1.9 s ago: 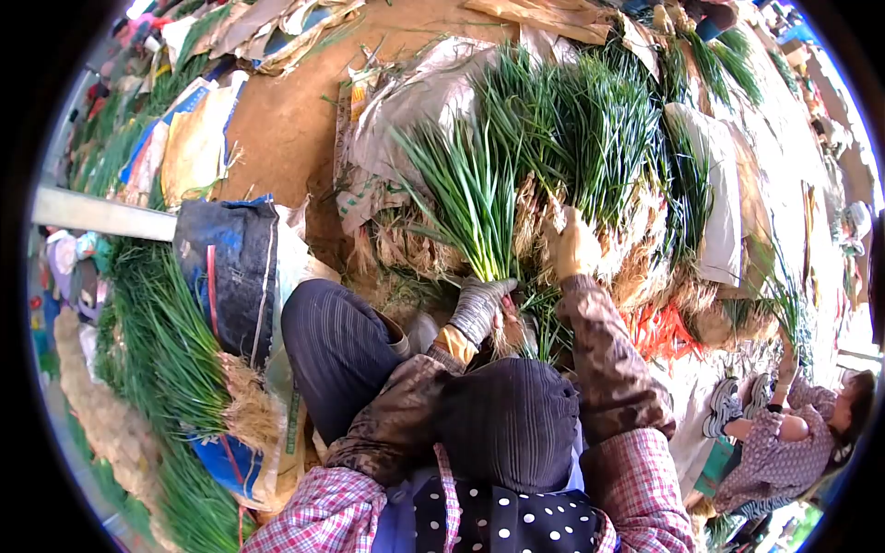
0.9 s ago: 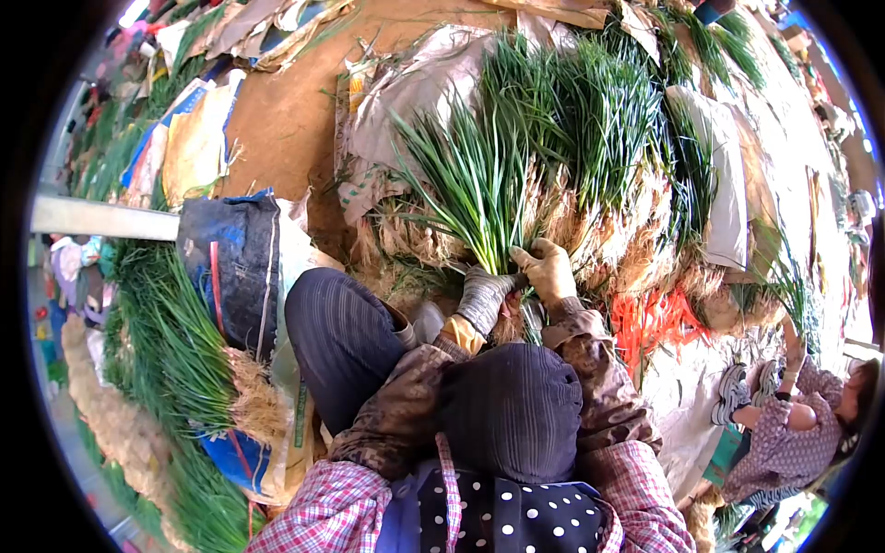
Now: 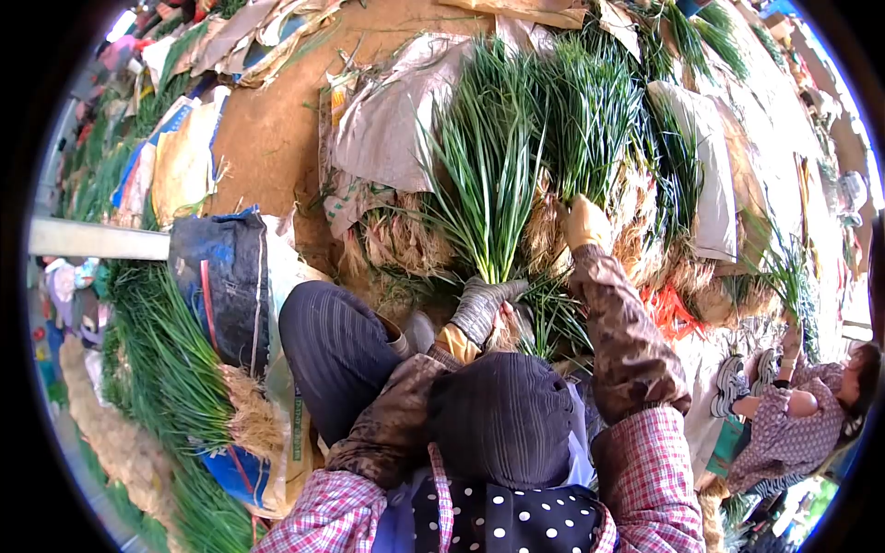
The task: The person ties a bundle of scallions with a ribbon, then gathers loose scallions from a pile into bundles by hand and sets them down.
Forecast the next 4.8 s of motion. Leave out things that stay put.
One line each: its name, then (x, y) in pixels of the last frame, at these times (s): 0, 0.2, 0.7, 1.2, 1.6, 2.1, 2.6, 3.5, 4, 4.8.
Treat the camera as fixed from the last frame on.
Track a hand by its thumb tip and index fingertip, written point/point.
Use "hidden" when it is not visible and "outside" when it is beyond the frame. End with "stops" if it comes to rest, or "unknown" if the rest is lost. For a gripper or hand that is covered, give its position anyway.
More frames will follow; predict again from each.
bunch of green scallions: (489, 221) (484, 216) (497, 227) (497, 227) (490, 221) (481, 220) (494, 228) (491, 206) (454, 218) (498, 226)
left hand: (522, 283)/(515, 286) (515, 273)/(513, 269) (521, 282)/(521, 280) (527, 287)/(522, 291) (519, 279)/(520, 261) (513, 272)/(512, 264) (520, 281)/(510, 287) (511, 248)/(522, 233) (496, 248)/(497, 233) (524, 276)/(520, 289)
right hand: (566, 214)/(577, 211) (569, 195)/(576, 200) (537, 248)/(517, 254) (529, 275)/(532, 266) (538, 254)/(541, 244) (541, 263)/(545, 260) (527, 267)/(519, 257) (554, 201)/(560, 200) (533, 380)/(532, 375) (535, 242)/(535, 247)

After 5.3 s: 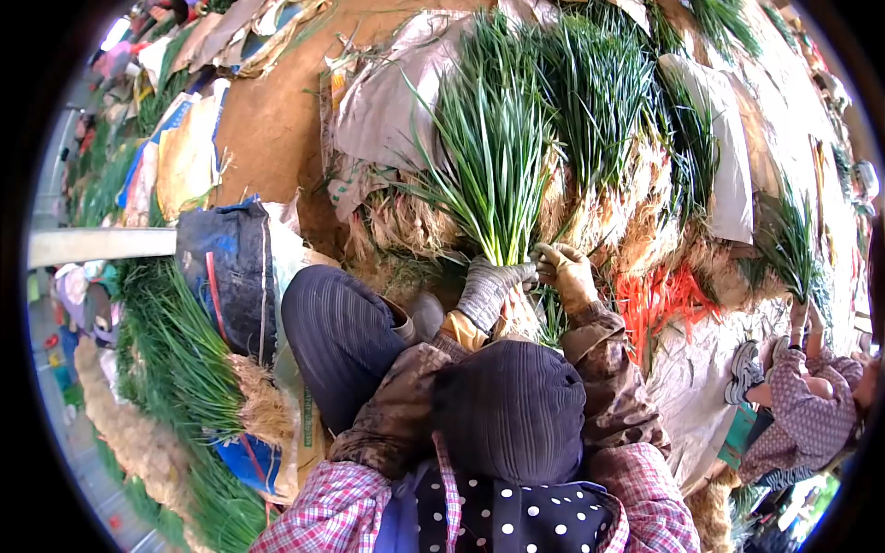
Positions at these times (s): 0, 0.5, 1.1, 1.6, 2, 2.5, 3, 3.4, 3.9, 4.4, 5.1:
right hand: (545, 246)/(540, 248) (532, 251)/(531, 251) (583, 207)/(593, 206) (542, 271)/(538, 275) (530, 270)/(532, 271) (533, 230)/(527, 227) (536, 243)/(529, 241) (534, 243)/(532, 244) (534, 253)/(538, 252) (552, 238)/(561, 238) (542, 232)/(537, 233)

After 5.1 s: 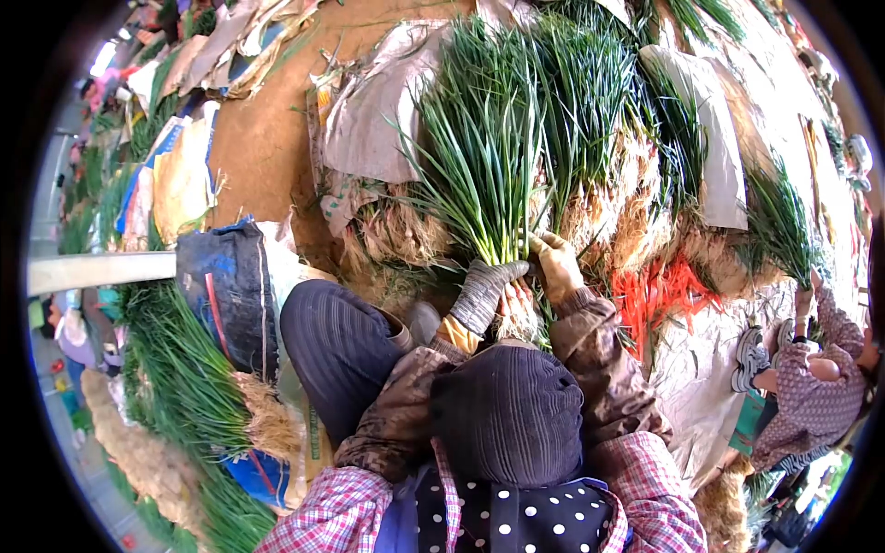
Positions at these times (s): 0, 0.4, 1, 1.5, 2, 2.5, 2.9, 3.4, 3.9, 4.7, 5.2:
left hand: (522, 262)/(520, 265) (517, 270)/(510, 267) (522, 274)/(513, 270) (521, 272)/(521, 259) (529, 277)/(528, 270) (528, 275)/(530, 274) (529, 273)/(535, 274) (520, 260)/(525, 247) (528, 264)/(531, 250) (525, 260)/(525, 263) (524, 260)/(524, 260)
right hand: (529, 234)/(524, 236) (529, 244)/(529, 242) (548, 248)/(547, 250) (548, 243)/(561, 244) (537, 257)/(540, 259) (554, 252)/(541, 256) (535, 239)/(524, 237) (562, 276)/(577, 274) (580, 192)/(589, 195) (545, 239)/(533, 235) (542, 249)/(535, 253)

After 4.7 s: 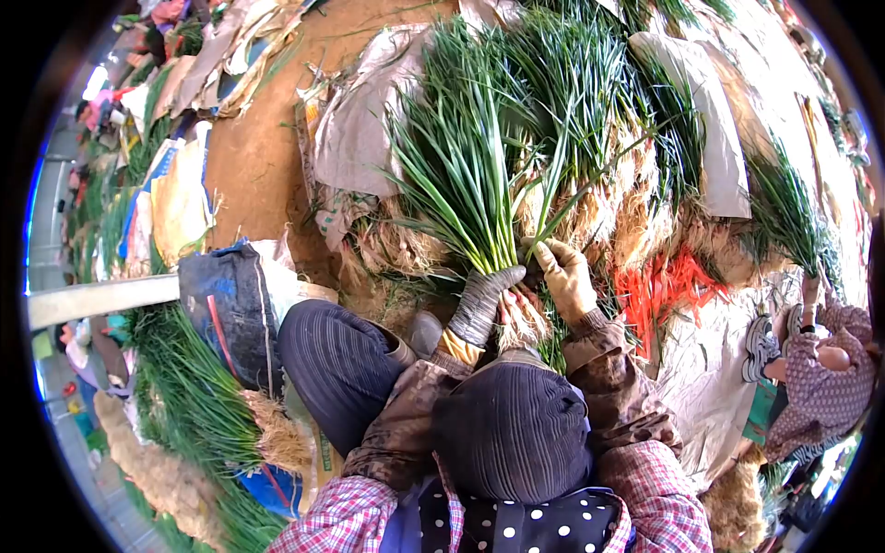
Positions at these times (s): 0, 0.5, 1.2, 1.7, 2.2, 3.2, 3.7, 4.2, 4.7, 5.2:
bunch of green scallions: (483, 224) (485, 226) (487, 208) (473, 208) (487, 214) (492, 213) (475, 212) (482, 220) stops
left hand: (518, 268)/(519, 271) (519, 267)/(519, 267) (517, 269)/(529, 251) (510, 261)/(517, 242) (524, 272)/(526, 258) (522, 269)/(534, 271) (514, 263)/(519, 249) (517, 269)/(515, 262) (517, 265)/(523, 253) (514, 271)/(524, 257)
right hand: (537, 246)/(525, 242) (536, 255)/(529, 260) (540, 297)/(542, 288) (577, 146)/(582, 159) (547, 246)/(536, 253) (547, 242)/(539, 250) (567, 196)/(577, 202) (524, 238)/(529, 235) (536, 234)/(526, 235) (531, 232)/(519, 235)

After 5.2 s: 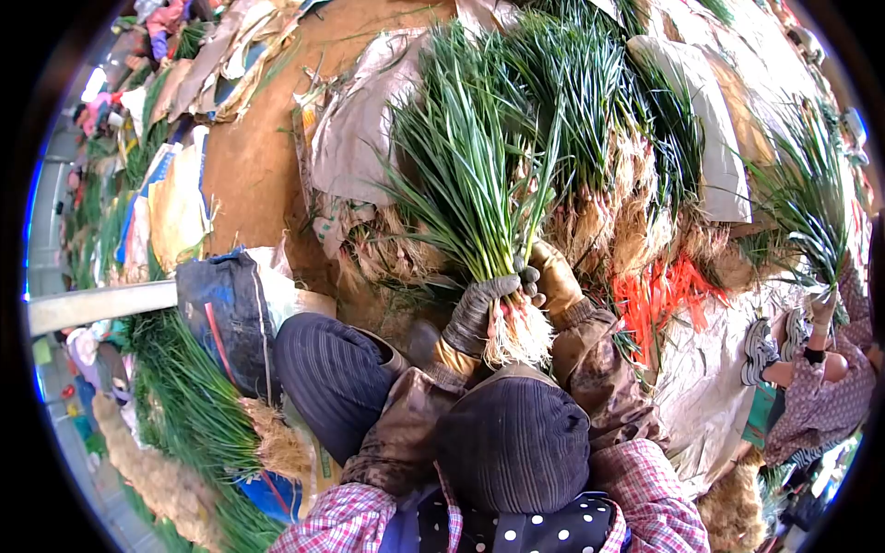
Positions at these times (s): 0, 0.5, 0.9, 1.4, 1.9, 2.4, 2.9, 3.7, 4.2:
bunch of green scallions: (484, 228) (486, 230) (492, 228) (490, 227) (466, 224) (487, 230) (478, 228) (490, 236) (482, 231)
right hand: (530, 242)/(518, 245) (531, 240)/(520, 239) (523, 242)/(518, 247) (533, 256)/(536, 256) (557, 307)/(570, 300) (534, 308)/(532, 297) (528, 236)/(524, 241) (535, 267)/(538, 269) (553, 196)/(565, 198)

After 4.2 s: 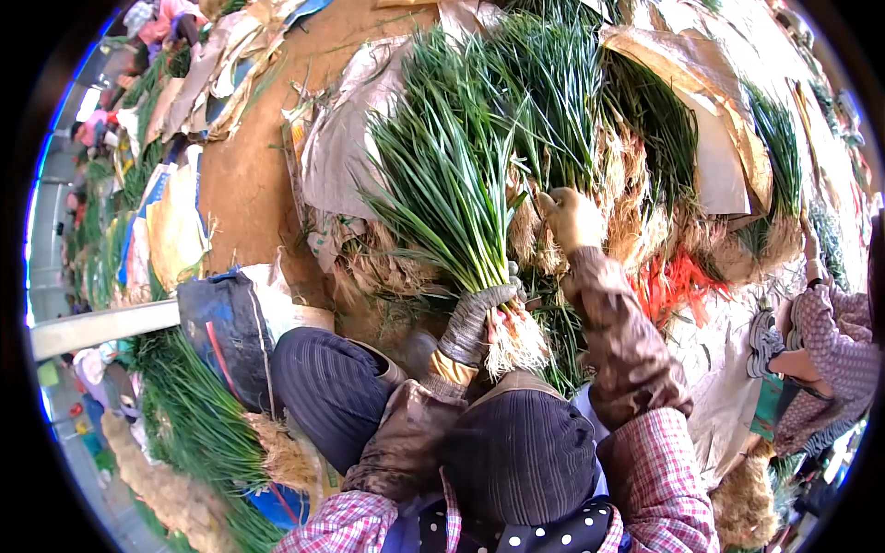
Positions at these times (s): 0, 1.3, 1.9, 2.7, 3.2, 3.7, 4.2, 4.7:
bunch of green scallions: (467, 242) (473, 238) (472, 235) (489, 240) (495, 237) (476, 233) stops
left hand: (512, 289)/(515, 268) (513, 291)/(518, 276) (512, 287)/(521, 266) (531, 289)/(532, 283) (522, 293)/(534, 289) (513, 282)/(520, 262) (509, 283)/(510, 278) (509, 284)/(511, 269)
right hand: (540, 201)/(554, 202) (566, 228)/(560, 229) (565, 387)/(572, 384) (548, 255)/(559, 263) (556, 267)/(544, 277) (557, 220)/(568, 224) (530, 256)/(522, 262) (526, 236)/(518, 239)

